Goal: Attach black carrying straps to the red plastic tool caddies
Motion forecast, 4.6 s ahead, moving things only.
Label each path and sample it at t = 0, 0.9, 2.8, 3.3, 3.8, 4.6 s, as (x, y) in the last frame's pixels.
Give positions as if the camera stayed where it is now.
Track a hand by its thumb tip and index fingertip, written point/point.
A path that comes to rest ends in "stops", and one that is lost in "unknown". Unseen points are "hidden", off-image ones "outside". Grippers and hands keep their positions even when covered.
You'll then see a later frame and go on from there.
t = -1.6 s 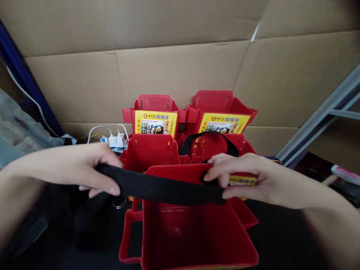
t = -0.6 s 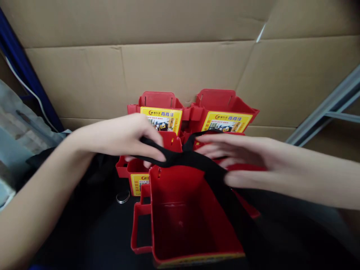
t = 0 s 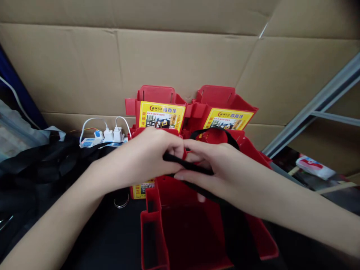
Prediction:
red plastic tool caddy: (197, 229) (188, 225) (206, 215) (207, 216) (209, 216) (209, 203)
black strap with metal rings: (188, 166) (177, 186) (139, 151) (142, 147) (144, 143) (199, 104)
left hand: (178, 163)/(172, 163) (159, 166)/(161, 172) (124, 140)/(133, 141) unknown
right hand: (179, 174)/(174, 166) (179, 184)/(187, 197) (198, 166)/(180, 164) (197, 165)/(179, 163) (199, 165)/(180, 163) (235, 54)/(219, 48)

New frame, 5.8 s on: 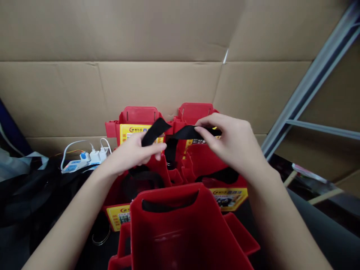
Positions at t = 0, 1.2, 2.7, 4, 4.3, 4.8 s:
black strap with metal rings: (160, 129) (172, 155) (175, 167) (167, 172) (166, 170) (177, 151)
left hand: (166, 144)/(164, 144) (166, 147)/(172, 151) (175, 157)/(173, 150) (170, 157)/(175, 153) (171, 153)/(172, 150) (174, 155)/(170, 154)
right hand: (197, 129)/(196, 130) (172, 141)/(169, 148) (175, 143)/(175, 149) (174, 159)/(175, 158) (173, 154)/(176, 153) (192, 131)/(197, 132)

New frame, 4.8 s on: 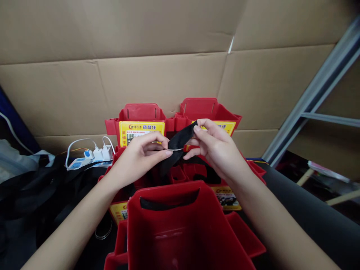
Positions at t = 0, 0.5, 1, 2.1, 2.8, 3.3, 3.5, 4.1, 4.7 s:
black strap with metal rings: (175, 147) (178, 143) (186, 147) (177, 152) (185, 163) (171, 169) (179, 169) stops
left hand: (173, 152)/(168, 150) (172, 155)/(167, 155) (171, 154)/(165, 156) (171, 153)/(166, 148) (172, 157)/(169, 149) (164, 154)/(166, 149) (163, 155)/(167, 151) (163, 157)/(172, 156) (166, 160)/(175, 159)
right hand: (191, 127)/(198, 127) (178, 135)/(178, 133) (179, 154)/(177, 155) (174, 151)/(171, 146) (173, 151)/(171, 148) (178, 151)/(171, 149) (182, 150)/(174, 151) (179, 148)/(179, 152) (178, 153)/(178, 157)

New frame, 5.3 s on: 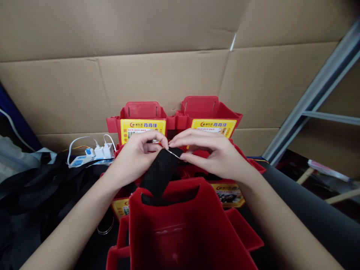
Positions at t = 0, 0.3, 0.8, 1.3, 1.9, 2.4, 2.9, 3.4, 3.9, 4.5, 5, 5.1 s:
black strap with metal rings: (166, 164) (178, 153) (178, 150) (171, 154) (172, 156) (173, 146) (174, 151) (178, 149) (174, 154) (178, 155) (177, 159) (176, 160)
left hand: (171, 156)/(168, 150) (168, 153)/(167, 147) (171, 150)/(166, 147) (168, 149)/(168, 152) (168, 145)/(166, 147) (166, 146)/(168, 148) (160, 145)/(163, 149) (170, 150)/(173, 145) (172, 153)/(165, 150) (175, 156)/(162, 147) (177, 158)/(169, 150) (178, 159)/(170, 155)
right hand: (181, 155)/(171, 150) (183, 139)/(182, 141) (184, 133)/(173, 126) (169, 150)/(163, 142) (175, 148)/(172, 135) (174, 148)/(175, 131) (163, 156)/(166, 148) (176, 150)/(176, 140) (180, 147)/(176, 137) (175, 168)/(169, 142) (176, 164)/(178, 149) (175, 166)/(174, 151)

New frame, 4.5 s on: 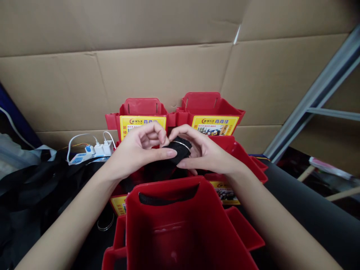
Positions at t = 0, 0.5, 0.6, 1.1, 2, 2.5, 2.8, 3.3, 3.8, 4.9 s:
black strap with metal rings: (178, 151) (177, 156) (177, 157) (176, 161) (180, 155) (176, 154) (169, 153) (171, 155) (173, 155) (197, 262)
left hand: (176, 153)/(162, 143) (178, 155)/(169, 147) (179, 156)/(170, 151) (169, 158)/(171, 157) (180, 161)/(174, 158) (171, 161)/(158, 161) (165, 154)/(147, 155) (171, 161)/(170, 154) (176, 162)/(171, 165) (180, 218)/(195, 233)
right hand: (175, 165)/(169, 139) (176, 161)/(178, 146) (175, 163)/(175, 148) (179, 175)/(178, 152) (175, 157)/(179, 147) (178, 166)/(174, 142) (174, 150)/(171, 142) (171, 161)/(178, 163) (172, 157)/(174, 155) (200, 185)/(191, 199)

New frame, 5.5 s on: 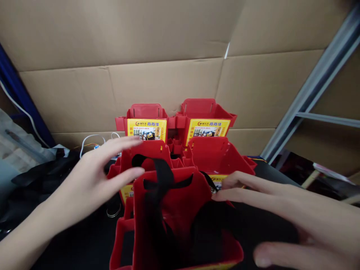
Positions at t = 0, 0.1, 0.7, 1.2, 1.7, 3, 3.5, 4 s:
red plastic tool caddy: (180, 224) (180, 224) (183, 228) (183, 225) (177, 224) hidden hidden (263, 152)
black strap with metal rings: (199, 214) (200, 214) (181, 209) (188, 202) (183, 194) hidden hidden (259, 138)
left hand: (140, 173)/(145, 144) (146, 163)/(145, 139) (157, 191)/(168, 192) (162, 180)/(177, 183) (190, 157)/(188, 163) unknown

